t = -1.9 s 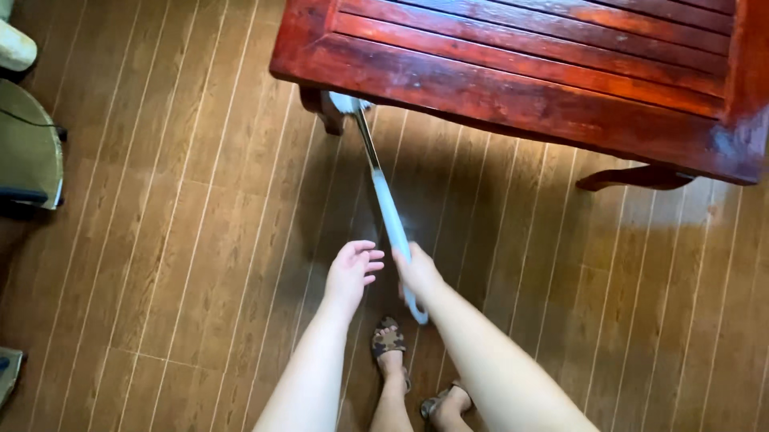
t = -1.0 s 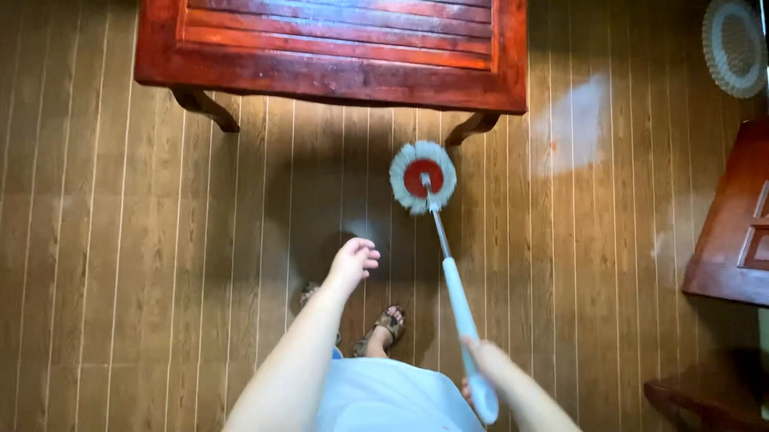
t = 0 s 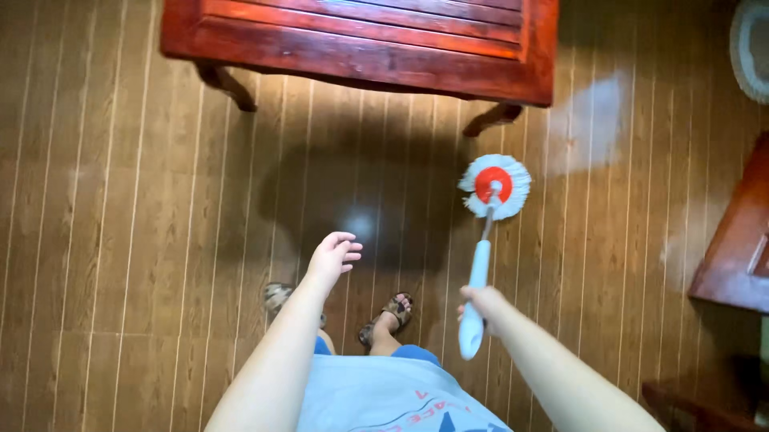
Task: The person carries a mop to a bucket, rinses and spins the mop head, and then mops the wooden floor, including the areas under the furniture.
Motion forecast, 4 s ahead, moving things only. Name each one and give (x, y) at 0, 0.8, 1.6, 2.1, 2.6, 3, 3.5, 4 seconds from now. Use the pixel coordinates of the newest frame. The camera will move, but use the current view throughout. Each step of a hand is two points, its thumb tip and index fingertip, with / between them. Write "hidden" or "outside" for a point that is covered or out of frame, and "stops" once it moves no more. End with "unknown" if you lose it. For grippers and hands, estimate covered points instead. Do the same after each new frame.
spin mop with red and white head and pale blue handle: (484, 241) (145, 239) (127, 62) outside outside outside (58, 21) (148, 5)
left hand: (347, 243)/(354, 239) (134, 284)/(146, 276) (17, 137)/(35, 134) (32, 125)/(51, 124) outside outside outside/(8, 52) outside/(15, 87)
right hand: (462, 294)/(464, 295) (130, 323)/(155, 325) (110, 119)/(130, 128) (84, 62)/(84, 79) outside outside (21, 81)/(26, 99) (128, 52)/(127, 70)

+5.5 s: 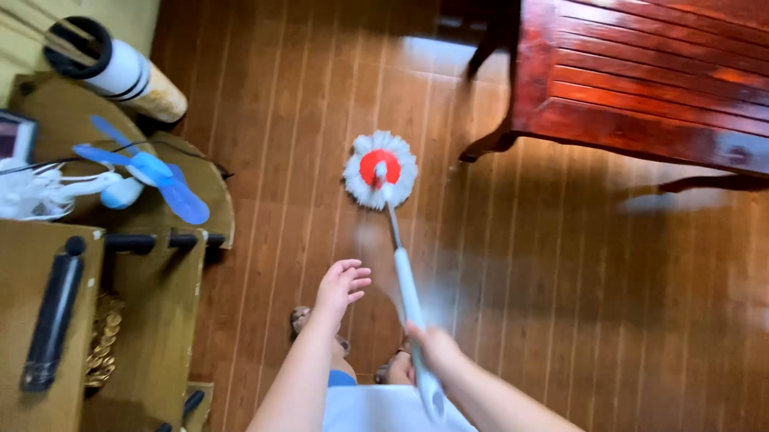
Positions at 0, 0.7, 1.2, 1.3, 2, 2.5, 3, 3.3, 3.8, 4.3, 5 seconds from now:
spin mop with red and white head and pale blue handle: (400, 251) (333, 255) (304, 132) (296, 134) (252, 145) (272, 239) (299, 181) (436, 210) (452, 124) (368, 296) (249, 363)
left hand: (353, 269)/(358, 264) (260, 232)/(268, 226) (242, 233)/(249, 226) (242, 237)/(249, 230) (220, 221)/(228, 214) (227, 234)/(236, 226) (297, 227)/(301, 219) (372, 193)/(377, 188) (359, 247)/(363, 242) (351, 339)/(348, 327) (304, 385)/(301, 363)
right hand: (410, 324)/(409, 336) (330, 347)/(346, 339) (310, 183)/(320, 195) (301, 184)/(311, 194) (271, 200)/(289, 208) (306, 305)/(326, 288) (346, 229)/(359, 228) (468, 277)/(480, 276) (455, 170)/(459, 189) (413, 367)/(431, 352) (319, 399)/(323, 413)

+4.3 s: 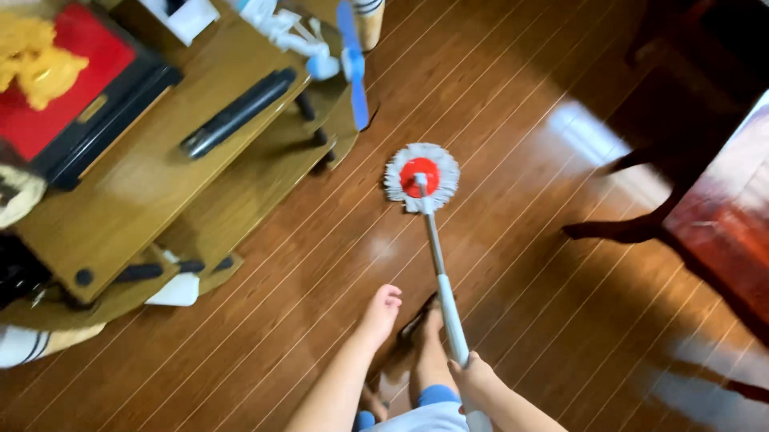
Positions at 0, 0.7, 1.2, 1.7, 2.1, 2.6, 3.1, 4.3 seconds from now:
spin mop with red and white head and pale blue handle: (442, 277) (313, 261) (299, 239) (340, 324) (290, 280) (278, 301) (398, 294) (304, 343)
left hand: (396, 304)/(400, 292) (337, 311)/(346, 293) (311, 300)/(308, 273) (306, 346)/(289, 321) (304, 365)/(284, 342) (299, 372)/(278, 348) (347, 365)/(325, 340) (309, 373)/(319, 358)
right hand: (448, 360)/(466, 361) (353, 328)/(346, 343) (322, 295)/(322, 306) (369, 392)/(379, 391) (327, 336)/(344, 337) (319, 359)/(337, 367) (449, 355)/(444, 358) (314, 422)/(311, 430)

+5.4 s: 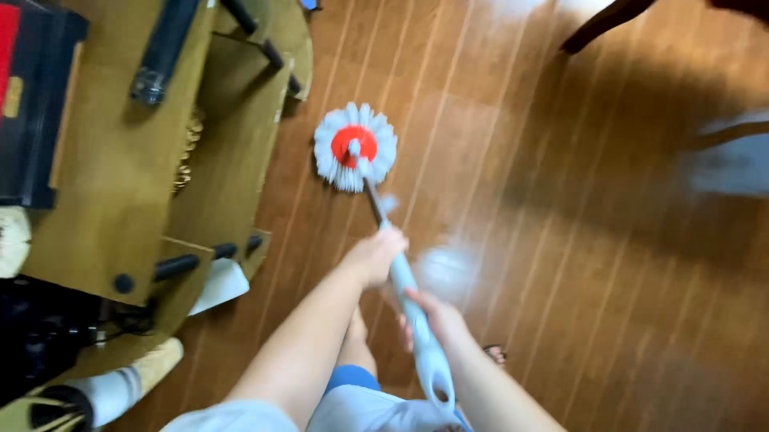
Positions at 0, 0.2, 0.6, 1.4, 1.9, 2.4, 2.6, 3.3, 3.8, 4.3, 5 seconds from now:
spin mop with red and white head and pale blue handle: (386, 226) (346, 155) (319, 265) (395, 333) (415, 203) (435, 327) (443, 346) (511, 326) (538, 356) (602, 249) outside
left hand: (393, 262)/(402, 251) (350, 185)/(360, 183) (317, 316)/(320, 306) (390, 379)/(392, 368) (388, 245)/(415, 227) (414, 419)/(420, 405) outside/(431, 423) (493, 389)/(500, 384) (516, 417)/(523, 411) (565, 286)/(581, 285) outside
right hand: (412, 290)/(406, 310) (354, 212)/(347, 225) (314, 355)/(303, 366) (398, 409)/outside (399, 259)/(384, 268) (422, 422)/outside outside (501, 398)/(482, 413) outside (589, 304)/(572, 311) outside

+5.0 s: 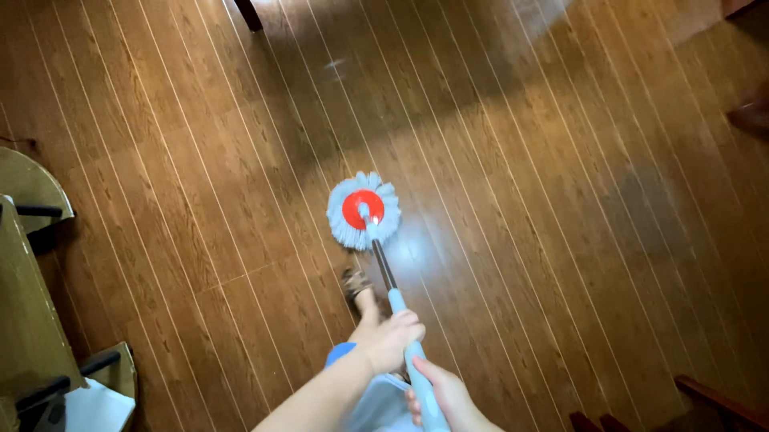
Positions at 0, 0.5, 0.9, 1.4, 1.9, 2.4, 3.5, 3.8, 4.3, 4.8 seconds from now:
spin mop with red and white head and pale blue handle: (394, 290) (373, 116) (424, 198) (495, 227) (460, 73) (534, 164) (533, 25) (548, 40) (684, 182) (643, 91)
left hand: (409, 352)/(413, 340) (383, 159)/(387, 154) (435, 247)/(440, 236) (520, 291)/(516, 276) (468, 119)/(472, 114) (552, 213)/(554, 205) (539, 72)/(544, 64) (557, 87)/(562, 79) (727, 232)/(725, 224) (664, 135)/(666, 126)
right hand: (416, 353)/(410, 369) (386, 164)/(381, 179) (446, 252)/(439, 269) (524, 285)/(513, 301) (480, 119)/(470, 134) (567, 216)/(556, 233) (560, 63)/(548, 80) (578, 81)/(568, 98) (738, 232)/(728, 252) (680, 134)/(668, 153)

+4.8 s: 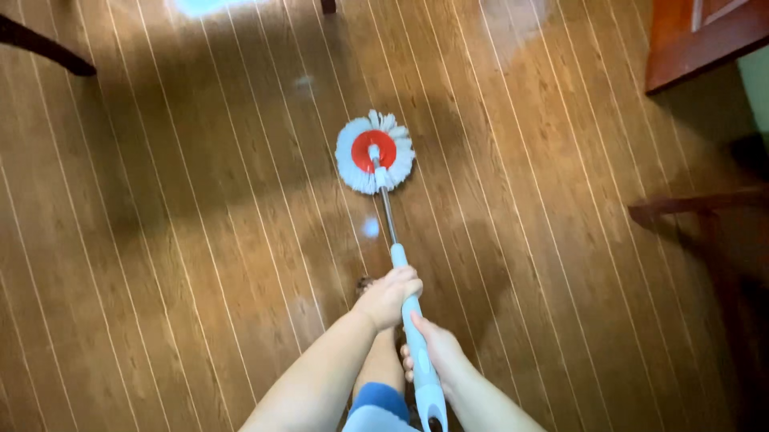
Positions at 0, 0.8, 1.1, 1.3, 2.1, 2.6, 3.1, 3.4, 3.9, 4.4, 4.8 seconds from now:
spin mop with red and white head and pale blue handle: (396, 246) (410, 233) (508, 341) (535, 355) (474, 141) (571, 278) (600, 263) (565, 141) (639, 215) (711, 199) (654, 253)
left hand: (410, 303)/(412, 294) (432, 276)/(435, 269) (541, 393)/(539, 388) (566, 421)/(566, 414) (475, 185)/(483, 180) (586, 330)/(591, 323) (614, 318)/(615, 307) (555, 184)/(565, 179) (656, 264)/(665, 260) (679, 234)/(690, 236) (649, 308)/(655, 299)
right hand: (415, 311)/(404, 329) (438, 289)/(430, 313) (552, 404)/(544, 427) (574, 425)/outside (498, 195)/(486, 216) (603, 345)/(590, 368) (631, 326)/(613, 345) (581, 194)/(567, 215) (649, 297)/(633, 313) (710, 245)/(686, 254) (676, 296)/(652, 311)

